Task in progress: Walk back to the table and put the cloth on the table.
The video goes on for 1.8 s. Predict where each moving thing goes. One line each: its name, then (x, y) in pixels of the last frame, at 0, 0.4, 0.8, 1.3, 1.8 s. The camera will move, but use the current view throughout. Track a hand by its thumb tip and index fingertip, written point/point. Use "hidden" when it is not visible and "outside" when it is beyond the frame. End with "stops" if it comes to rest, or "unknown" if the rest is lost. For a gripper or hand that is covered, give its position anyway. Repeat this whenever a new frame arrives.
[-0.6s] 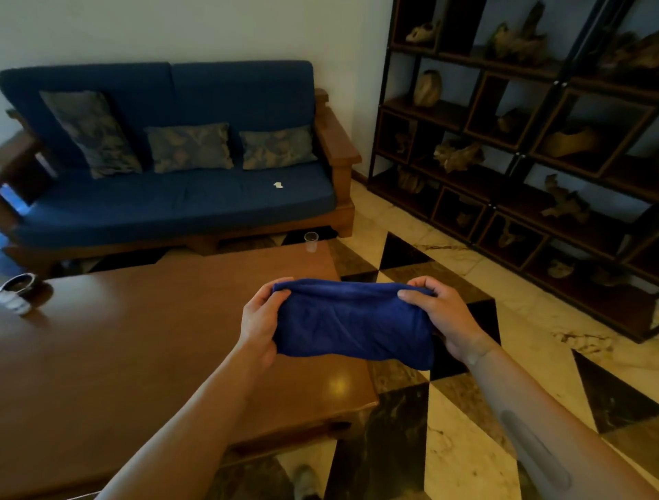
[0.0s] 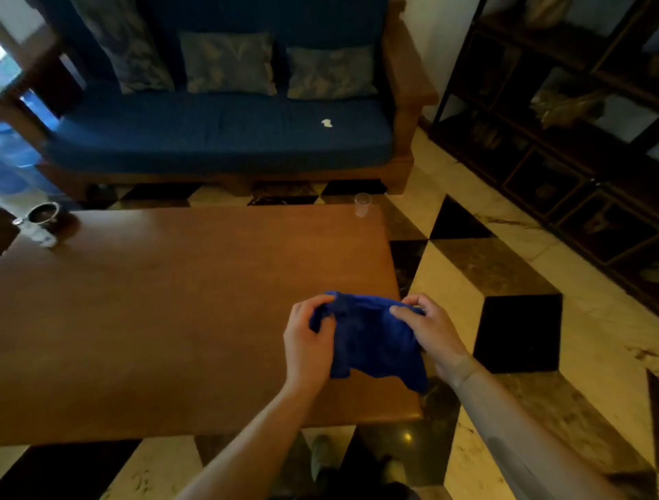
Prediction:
blue cloth: (373, 338) (360, 349) (362, 366) (366, 375) (366, 373)
left hand: (326, 316)/(333, 299) (353, 363)/(338, 318) (347, 365)/(349, 352) (351, 359)/(347, 366) (351, 361)/(338, 369)
right hand: (389, 304)/(397, 313) (352, 341)/(358, 335) (366, 352)/(361, 351) (375, 351)/(379, 356) (377, 359)/(384, 346)

